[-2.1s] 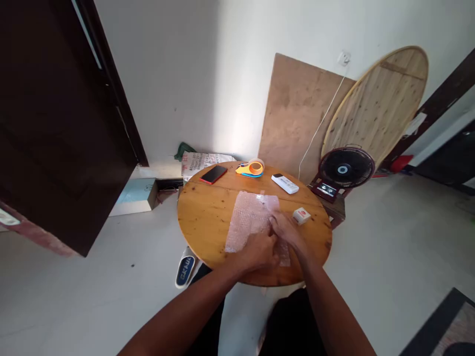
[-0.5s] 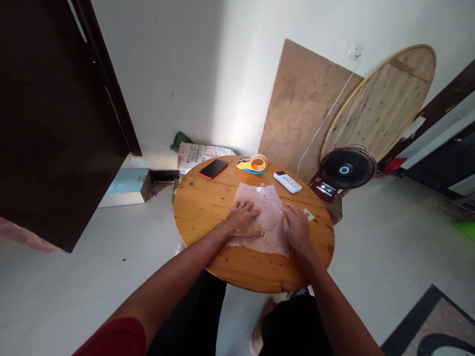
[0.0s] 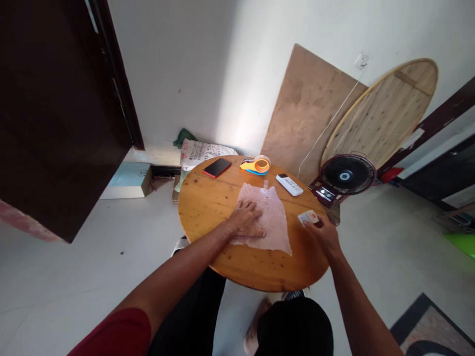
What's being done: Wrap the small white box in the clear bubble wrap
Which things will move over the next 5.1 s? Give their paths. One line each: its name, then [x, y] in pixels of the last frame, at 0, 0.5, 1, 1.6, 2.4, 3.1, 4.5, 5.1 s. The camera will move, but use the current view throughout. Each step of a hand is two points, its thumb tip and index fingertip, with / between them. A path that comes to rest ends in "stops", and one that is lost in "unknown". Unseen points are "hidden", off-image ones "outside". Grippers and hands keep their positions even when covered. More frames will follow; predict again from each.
small white box: [308, 219] [266, 212] [272, 220] [263, 218] [266, 218] [306, 240] stops
left hand: [265, 237]/[263, 214] [265, 236]/[263, 207] [251, 214]/[258, 204] [250, 215]/[257, 204] [249, 216]/[256, 204] [255, 246]/[261, 231] [273, 227]/[262, 226] [271, 228]/[262, 228]
right hand: [304, 220]/[310, 215] [266, 217]/[266, 209] [276, 227]/[271, 215] [265, 226]/[261, 210] [267, 227]/[267, 207] [284, 220]/[284, 209] [279, 229]/[274, 222] [279, 230]/[275, 226]

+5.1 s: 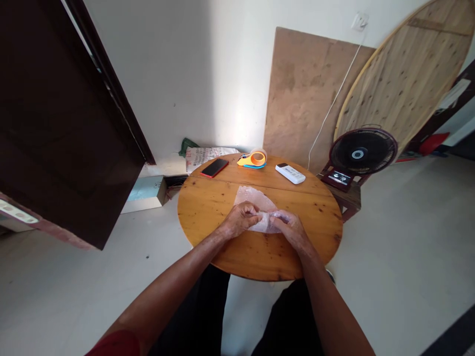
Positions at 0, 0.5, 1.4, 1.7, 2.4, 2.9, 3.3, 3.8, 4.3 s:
left hand: [262, 218]/[254, 219] [264, 217]/[256, 220] [263, 216]/[258, 213] [262, 215]/[258, 211] [243, 214]/[241, 210] [241, 220]/[233, 217] [240, 224]/[229, 223] [253, 219]/[247, 216] [254, 216]/[250, 218]

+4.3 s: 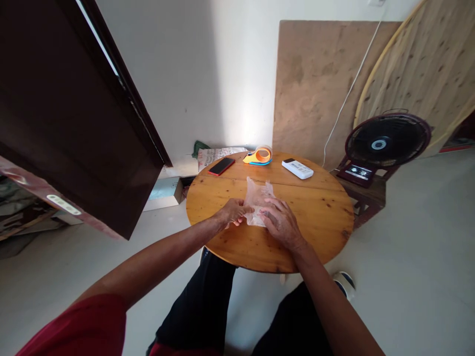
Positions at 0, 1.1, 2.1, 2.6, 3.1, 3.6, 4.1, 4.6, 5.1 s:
left hand: [254, 210]/[250, 212] [259, 215]/[261, 219] [259, 218]/[264, 215] [260, 218]/[264, 217] [257, 216]/[259, 210] [259, 211]/[252, 214] [259, 216]/[257, 206] [260, 216]/[263, 196] [259, 215]/[263, 210]
right hand: [264, 216]/[261, 214] [272, 211]/[269, 208] [274, 213]/[282, 205] [267, 207]/[273, 201] [264, 210]/[265, 203] [263, 216]/[262, 201] [270, 201]/[268, 201] [262, 198]/[260, 201] [271, 191]/[272, 194]

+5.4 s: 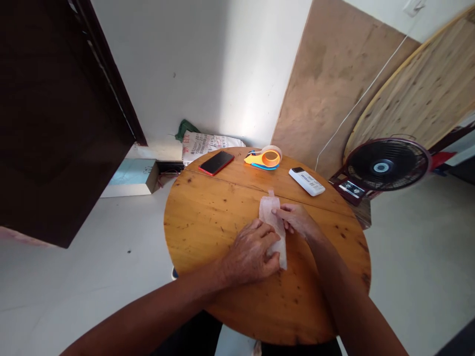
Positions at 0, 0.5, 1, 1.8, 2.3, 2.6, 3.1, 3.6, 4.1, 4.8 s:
clear bubble wrap sheet: [273, 229] [274, 229] [277, 225] [277, 228] [274, 235] [272, 244] [275, 255] [273, 258] [273, 258] [271, 248]
left hand: [276, 253]/[280, 244] [275, 254]/[279, 247] [273, 252]/[281, 240] [273, 253]/[279, 242] [271, 250]/[258, 211] [273, 249]/[268, 233] [267, 251]/[268, 245] [267, 264]/[270, 246] [274, 252]/[270, 249] [277, 249]/[277, 234]
right hand: [272, 210]/[278, 216] [272, 211]/[278, 216] [281, 211]/[278, 211] [282, 221]/[278, 216] [281, 234]/[281, 231] [281, 245]/[280, 244] [286, 264]/[278, 259] [282, 268]/[272, 261] [283, 256]/[279, 252] [280, 246]/[276, 231]

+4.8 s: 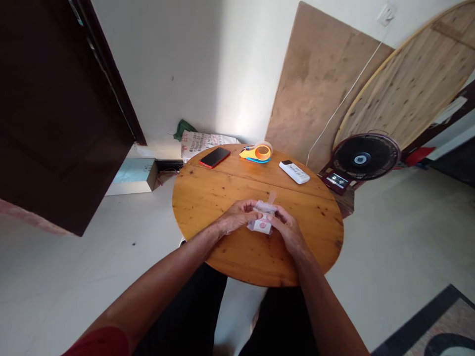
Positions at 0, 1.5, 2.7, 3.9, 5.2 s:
left hand: [265, 216]/[267, 209] [265, 208]/[264, 212] [259, 206]/[262, 211] [255, 204]/[254, 202] [261, 210]/[259, 208]

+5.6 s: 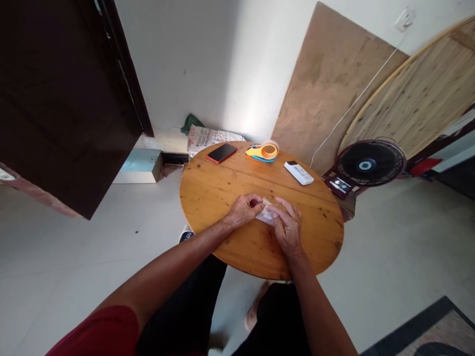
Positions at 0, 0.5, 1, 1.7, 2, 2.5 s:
right hand: [276, 214]/[268, 208] [278, 211]/[276, 207] [272, 211]/[272, 206] [280, 197]/[276, 200] [285, 185]/[282, 189] [292, 172]/[288, 177]

